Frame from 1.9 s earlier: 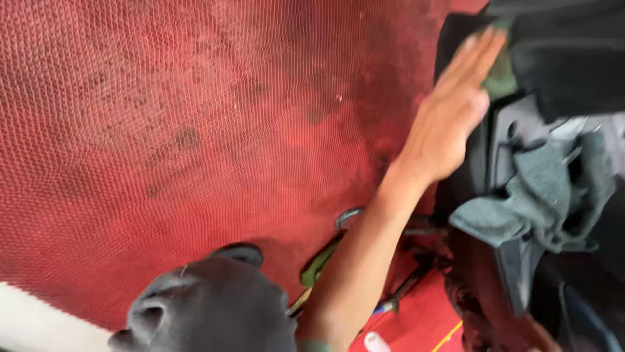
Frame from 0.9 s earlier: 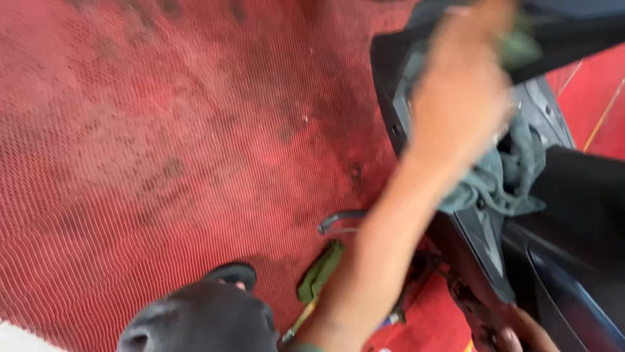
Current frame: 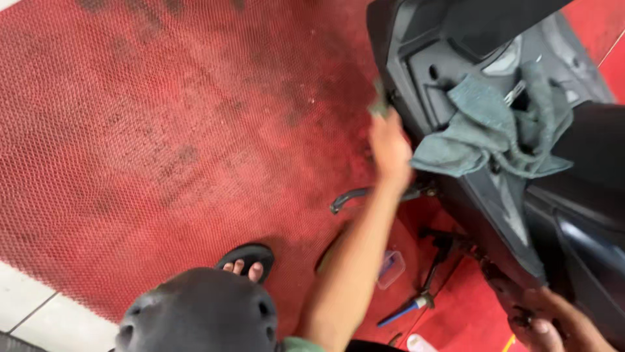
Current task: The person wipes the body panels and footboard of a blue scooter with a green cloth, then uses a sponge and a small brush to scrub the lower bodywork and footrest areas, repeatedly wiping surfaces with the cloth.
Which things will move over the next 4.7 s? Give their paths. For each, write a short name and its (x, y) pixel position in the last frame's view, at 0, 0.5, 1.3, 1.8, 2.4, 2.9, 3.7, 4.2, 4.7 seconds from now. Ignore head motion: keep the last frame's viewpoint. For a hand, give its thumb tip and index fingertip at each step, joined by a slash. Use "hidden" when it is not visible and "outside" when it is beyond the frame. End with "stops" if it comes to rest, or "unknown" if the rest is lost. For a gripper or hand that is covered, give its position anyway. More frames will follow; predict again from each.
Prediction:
dark green sponge: (379, 100) (424, 156) (485, 253) (423, 266) (453, 252) (465, 249) (508, 283) (491, 270) (456, 234)
olive green cloth: (328, 256) (328, 256) (328, 256) (328, 256) (340, 254) (339, 247) (286, 205) (277, 213) (225, 184)
left hand: (397, 112)/(398, 107) (429, 153)/(410, 131) (490, 252)/(480, 230) (414, 274)/(413, 263) (372, 256)/(357, 238) (358, 237)/(351, 227) (320, 207)/(338, 202) (307, 218)/(332, 203) (238, 220)/(273, 177)
right hand: (541, 323)/(541, 297) (552, 330)/(551, 307) outside (483, 348)/(468, 339) (433, 242)/(443, 235) (443, 233)/(443, 229) (473, 251)/(486, 256) (471, 240)/(471, 233) (445, 200)/(446, 194)

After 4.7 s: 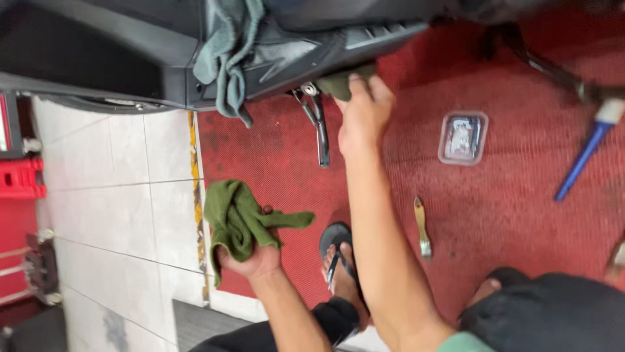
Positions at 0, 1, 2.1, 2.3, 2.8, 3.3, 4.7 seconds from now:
dark green sponge: (344, 82) (263, 107) (347, 207) stops
olive green cloth: (242, 220) (254, 232) (289, 180) (290, 175) (298, 183) (293, 189) (336, 162)
yellow-handled flat brush: (422, 227) (422, 227) (441, 232) (440, 232) (492, 151) (467, 164) (334, 141)
left hand: (216, 237)/(230, 204) (229, 253)/(230, 224) (260, 199)/(275, 174) (264, 192)/(281, 170) (273, 186)/(289, 169) (275, 180)/(289, 166) (343, 148)/(346, 141)
right hand: (332, 65)/(327, 63) (270, 91)/(269, 78) (448, 226)/(480, 230) (455, 231)/(475, 235) (524, 140)/(533, 144) (490, 159)/(496, 161) (364, 147)/(365, 146)

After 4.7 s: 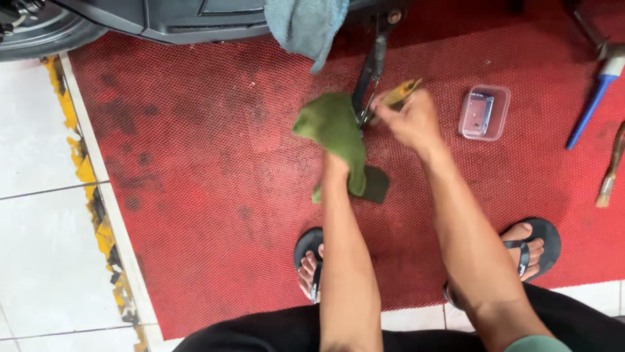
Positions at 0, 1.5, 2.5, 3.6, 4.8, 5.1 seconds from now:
olive green cloth: (334, 132) (346, 103) (347, 78) (358, 75) (389, 95) (459, 67)
yellow-handled flat brush: (393, 97) (418, 98) (443, 57) (459, 48) (524, 90) (401, 62)
black scooter kickstand: (372, 70) (375, 57) (379, 43) hidden (398, 48) (416, 40)
left hand: (355, 112)/(350, 104) (362, 85)/(361, 75) (369, 56)/(367, 47) (398, 39)/(387, 30) (437, 56)/(431, 59) (487, 42)/(491, 45)
right hand: (378, 110)/(376, 110) (410, 87)/(408, 84) (423, 52)/(428, 43) (457, 34)/(458, 29) (498, 82)/(501, 67) (411, 51)/(423, 35)

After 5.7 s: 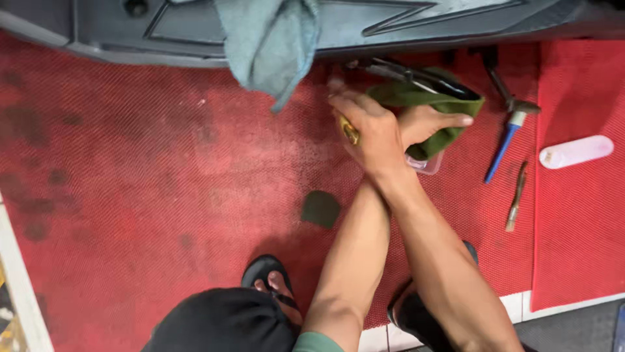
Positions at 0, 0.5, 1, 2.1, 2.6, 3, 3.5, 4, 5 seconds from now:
olive green cloth: (435, 106) (400, 94) (404, 96) (325, 123) (285, 236) (307, 227) (264, 58) (332, 55) (373, 90)
yellow-handled flat brush: (346, 121) (516, 119) (488, 173) (391, 120) (357, 90) (408, 109) (590, 97) outside outside
black scooter kickstand: (415, 78) (452, 61) stops
left hand: (449, 77)/(463, 69) (408, 70)/(410, 62) (384, 78)/(376, 79) (304, 130)/(300, 100) (229, 300)/(238, 222) (269, 216)/(279, 167) (254, 40)/(252, 42) (296, 20)/(310, 1) (352, 66)/(364, 54)
right hand: (341, 114)/(337, 98) (505, 107)/(514, 96) (487, 164)/(484, 165) (404, 119)/(397, 110) (355, 75)/(348, 61) (421, 112)/(416, 104) (579, 76)/(606, 70) (593, 20)/(610, 10) outside

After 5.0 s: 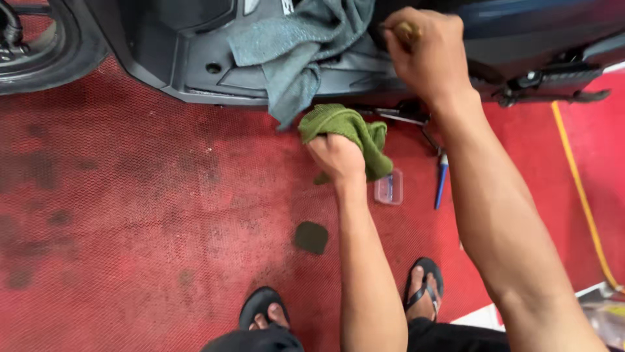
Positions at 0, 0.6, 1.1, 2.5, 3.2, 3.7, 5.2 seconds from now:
olive green cloth: (347, 134) (343, 139) (350, 138) (402, 128) (174, 233) (212, 216) (309, 174)
yellow-handled flat brush: (405, 31) (389, 35) outside outside (405, 198) (397, 194) outside
left hand: (333, 119)/(339, 113) (327, 119)/(337, 113) (335, 114)/(348, 110) (395, 118)/(410, 109) (101, 263)/(139, 201) (165, 227)/(195, 193) (299, 163)/(301, 149)
right hand: (389, 36)/(390, 32) (405, 29)/(399, 37) outside outside (398, 195)/(404, 197) (390, 190)/(396, 190) outside

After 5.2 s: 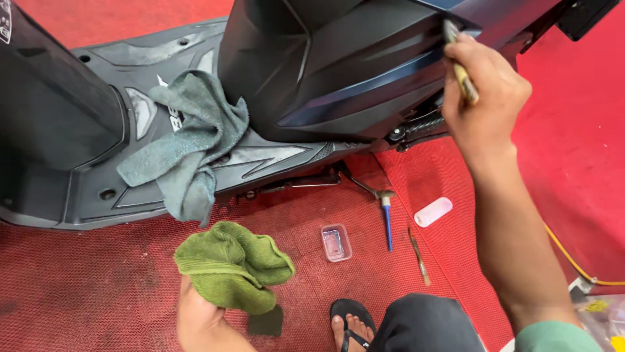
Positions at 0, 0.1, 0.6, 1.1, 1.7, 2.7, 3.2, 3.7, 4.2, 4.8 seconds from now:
olive green cloth: (232, 264) (232, 263) (238, 260) (239, 255) (241, 255) (345, 92) (416, 85) (366, 96) (300, 159) (346, 151)
yellow-handled flat brush: (461, 68) (460, 70) (443, 69) (363, 44) (450, 74) (534, 142) (502, 169) (494, 182) (430, 136) (458, 144)
left hand: (218, 258)/(222, 241) (219, 257)/(223, 241) (226, 250)/(228, 233) (224, 246)/(226, 229) (222, 246)/(225, 231) (375, 112)/(374, 89) (382, 89)/(408, 59) (334, 105)/(352, 79) (330, 159)/(326, 138) (360, 150)/(368, 128)
right hand: (460, 67)/(456, 55) (462, 69)/(458, 57) (434, 59)/(437, 52) (366, 51)/(359, 33) (441, 67)/(441, 57) (520, 133)/(528, 130) (497, 168)/(501, 165) (485, 171)/(488, 170) (435, 118)/(437, 119) (457, 141)/(456, 138)

